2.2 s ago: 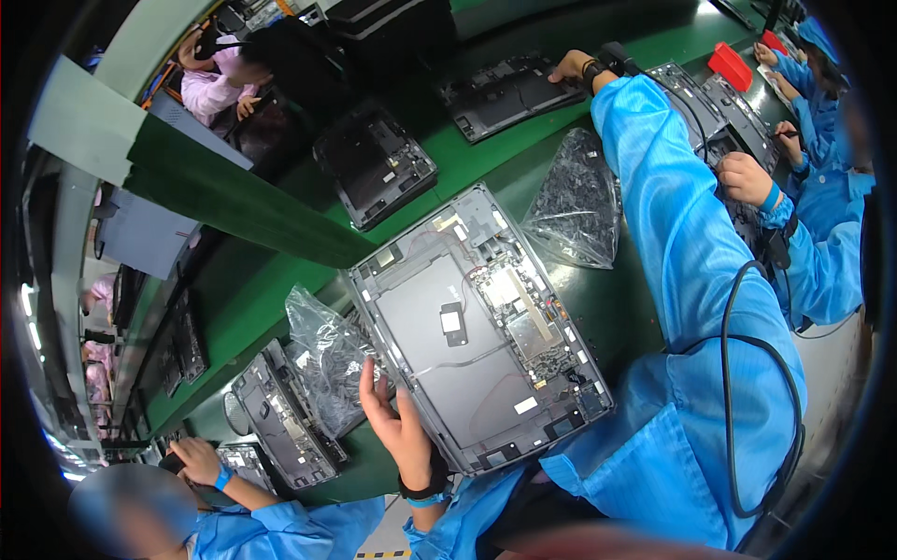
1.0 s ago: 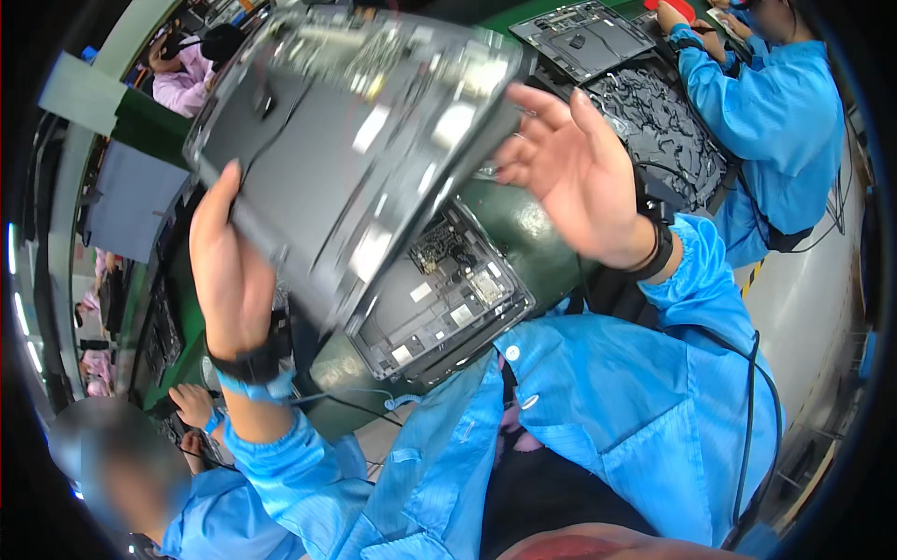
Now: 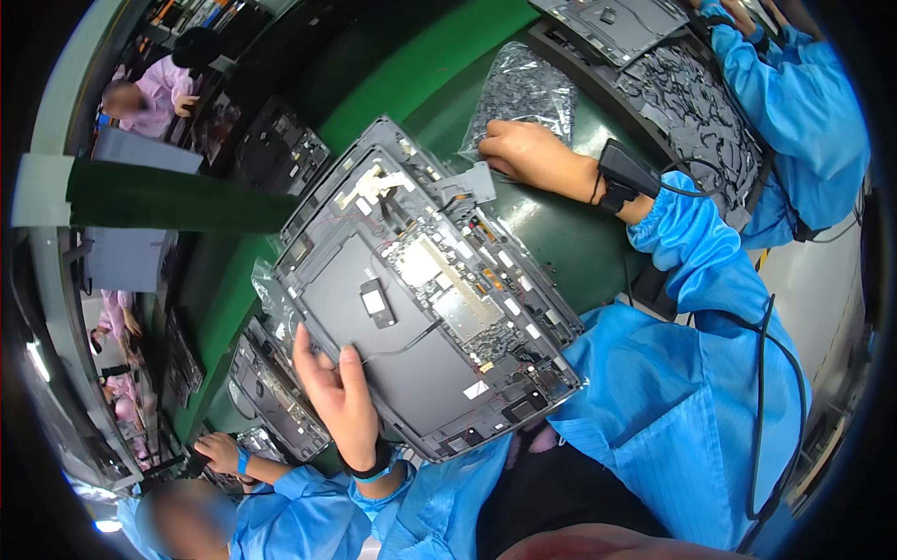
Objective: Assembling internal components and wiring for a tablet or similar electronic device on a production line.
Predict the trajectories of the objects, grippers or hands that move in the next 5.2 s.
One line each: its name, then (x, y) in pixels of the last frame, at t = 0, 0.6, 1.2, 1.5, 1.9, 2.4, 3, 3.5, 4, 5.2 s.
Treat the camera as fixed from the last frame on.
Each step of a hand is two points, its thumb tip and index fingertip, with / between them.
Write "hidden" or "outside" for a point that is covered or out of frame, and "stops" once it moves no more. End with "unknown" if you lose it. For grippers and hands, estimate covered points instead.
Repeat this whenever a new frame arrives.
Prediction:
small dark button strip: hidden hidden hidden hidden (317, 313) (312, 342) (322, 335) (313, 339) (306, 289) (355, 177)
left hand: (345, 352)/(302, 324) (359, 339)/(357, 334) (359, 314)/(357, 307) (348, 305)/(346, 299) (319, 315)/(316, 309) (304, 353)/(300, 336) (323, 343)/(306, 337) (312, 354)/(292, 341) (302, 287)/(284, 271) (351, 195)/(343, 193)
right hand: (493, 164)/(488, 156) (526, 130)/(520, 119) (392, 175)/(393, 163) (397, 165)/(392, 155) (396, 158)/(390, 147) (397, 176)/(392, 156) (397, 173)/(386, 159) (322, 346)/(316, 334) (337, 274)/(312, 272) (381, 167)/(372, 166)

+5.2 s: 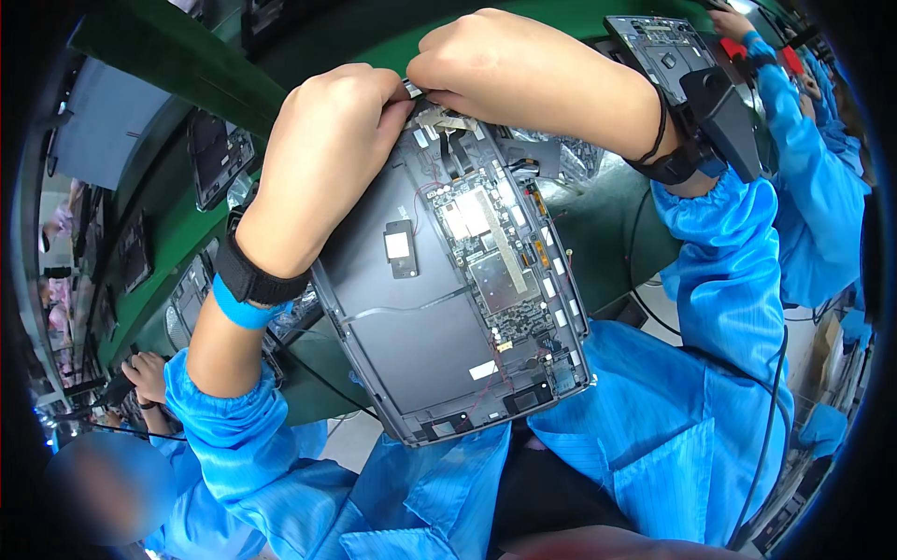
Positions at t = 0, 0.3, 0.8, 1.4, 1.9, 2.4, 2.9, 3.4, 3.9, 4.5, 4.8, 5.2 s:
gray cover plate: (533, 154) (533, 154) (524, 147) (501, 137) (464, 123) (455, 117) (444, 137) (446, 121) (435, 120) (438, 114) (434, 119) (437, 110)
left hand: (400, 106)/(390, 102) (407, 106)/(396, 102) (386, 101)/(380, 95) (440, 111)/(430, 97) (444, 95)/(438, 68) (427, 115)/(440, 104) (439, 113)/(434, 95) (411, 93)/(415, 93) (395, 111)/(388, 98) (399, 103)/(408, 83) (402, 98)/(396, 89) (403, 98)/(402, 87)
right hand: (444, 89)/(433, 85) (443, 92)/(441, 80) (562, 155)/(543, 147) (509, 117)/(470, 90) (478, 86)/(457, 68) (507, 144)/(497, 123) (475, 107)/(464, 103) (502, 153)/(486, 129) (485, 159)/(471, 137) (481, 153)/(476, 144) (494, 153)/(477, 132) (487, 153)/(486, 136)

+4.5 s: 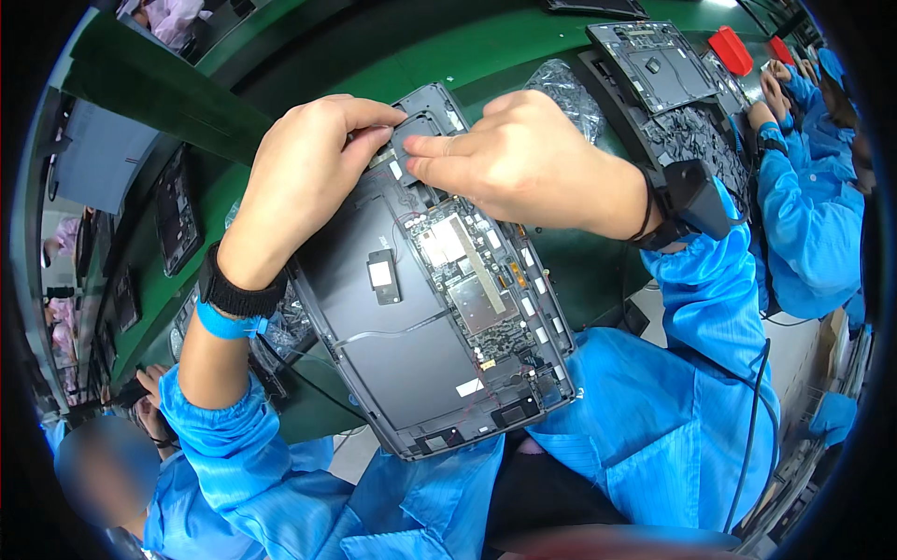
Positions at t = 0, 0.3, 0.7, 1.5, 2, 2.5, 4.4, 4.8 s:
open gray tablet chassis: (426, 287) (426, 287) (426, 287) (426, 287) (417, 292) (400, 287) (293, 121) (293, 121)
open gray tablet chassis: (596, 6) (596, 6) (596, 6) (596, 6) (596, 6) (596, 6) outside (452, 121)
left hand: (379, 134)/(388, 113) (381, 129)/(377, 119) (383, 129)/(382, 118) (355, 147)/(366, 128) (347, 389)/(321, 343) (295, 381)/(281, 309) (349, 256)/(366, 183) (266, 129)/(321, 107)
right hand: (459, 178)/(453, 171) (470, 178)/(453, 159) (464, 179)/(462, 163) (467, 190)/(436, 178) (521, 322)/(513, 252) (526, 320)/(541, 181) outside (718, 199)/(599, 159)

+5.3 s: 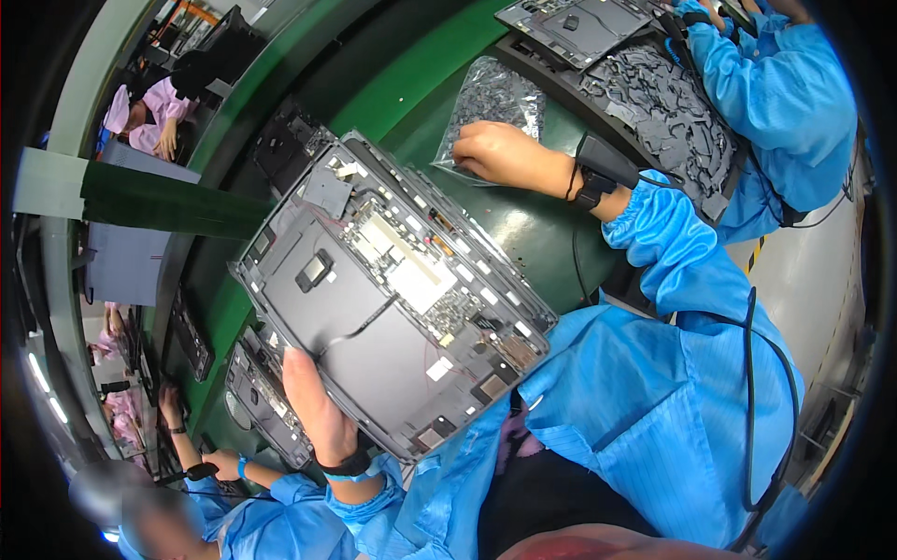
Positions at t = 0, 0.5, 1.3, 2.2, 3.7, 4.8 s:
small dark button strip: hidden hidden hidden (311, 327) (204, 217) (306, 177)
left hand: (289, 350)/(307, 322) (280, 353)/(279, 338) (347, 319)/(343, 315) (309, 333)/(299, 328) (197, 252)/(171, 209) (300, 193)/(294, 187)
right hand: (465, 163)/(463, 159) (449, 178)/(445, 171) (437, 146)/(439, 142) (334, 163)/(323, 143) (195, 210)/(181, 209) (317, 161)/(316, 152)

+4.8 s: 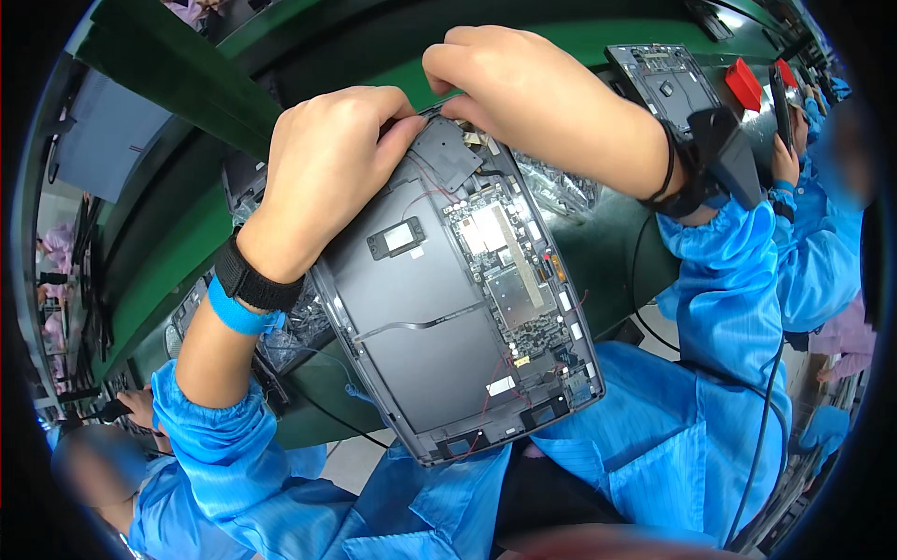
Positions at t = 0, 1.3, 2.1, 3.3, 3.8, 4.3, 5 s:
open gray tablet chassis: (451, 287) (451, 287) (451, 287) (452, 291) (475, 269) (479, 43) (447, 48)
gray cover plate: (446, 151) (440, 142) (455, 129) (465, 145) (465, 145) hidden hidden
left hand: (410, 127)/(401, 117) (412, 126)/(398, 122) (412, 120)/(402, 115) (367, 390)/(367, 336) (335, 421)/(315, 325) (333, 314)/(330, 304) (321, 262)/(318, 241)
right hand: (452, 101)/(461, 91) (489, 188)/(491, 172) (506, 162)/(493, 144) (569, 318)/(549, 244) (650, 215)/(584, 152) (515, 17)/(502, 12) (562, 177)/(558, 172)

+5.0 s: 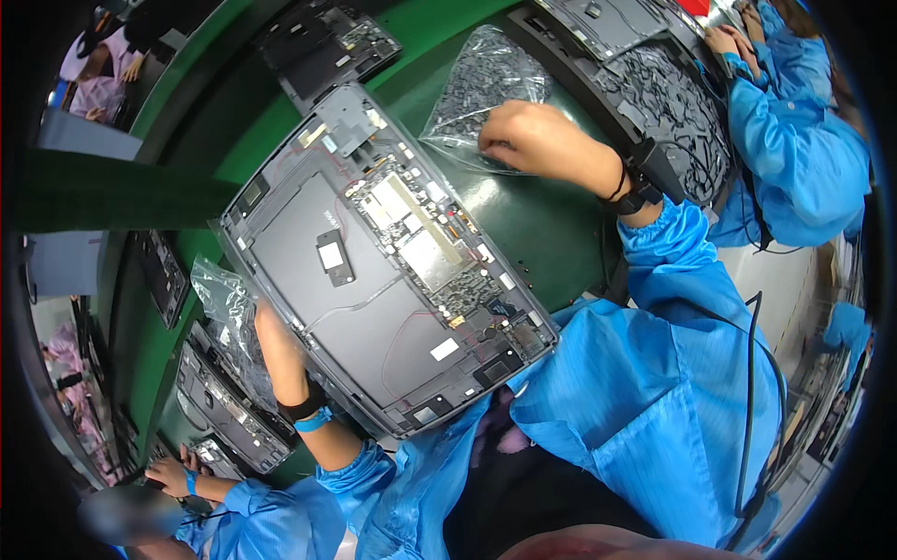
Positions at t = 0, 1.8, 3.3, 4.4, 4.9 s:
gray cover plate: (345, 123) (342, 143) (351, 158) stops
small dark button strip: hidden (284, 190) (259, 192) (259, 201) (249, 206)
left hand: (278, 303)/(273, 281) (284, 201)/(282, 195) (256, 205)/(257, 186) (257, 213)/(256, 191) (251, 218)/(244, 190)
right hand: (495, 147)/(490, 143) (376, 125)/(366, 116) (349, 114)/(342, 101) (357, 114)/(338, 109) (350, 119)/(332, 104)

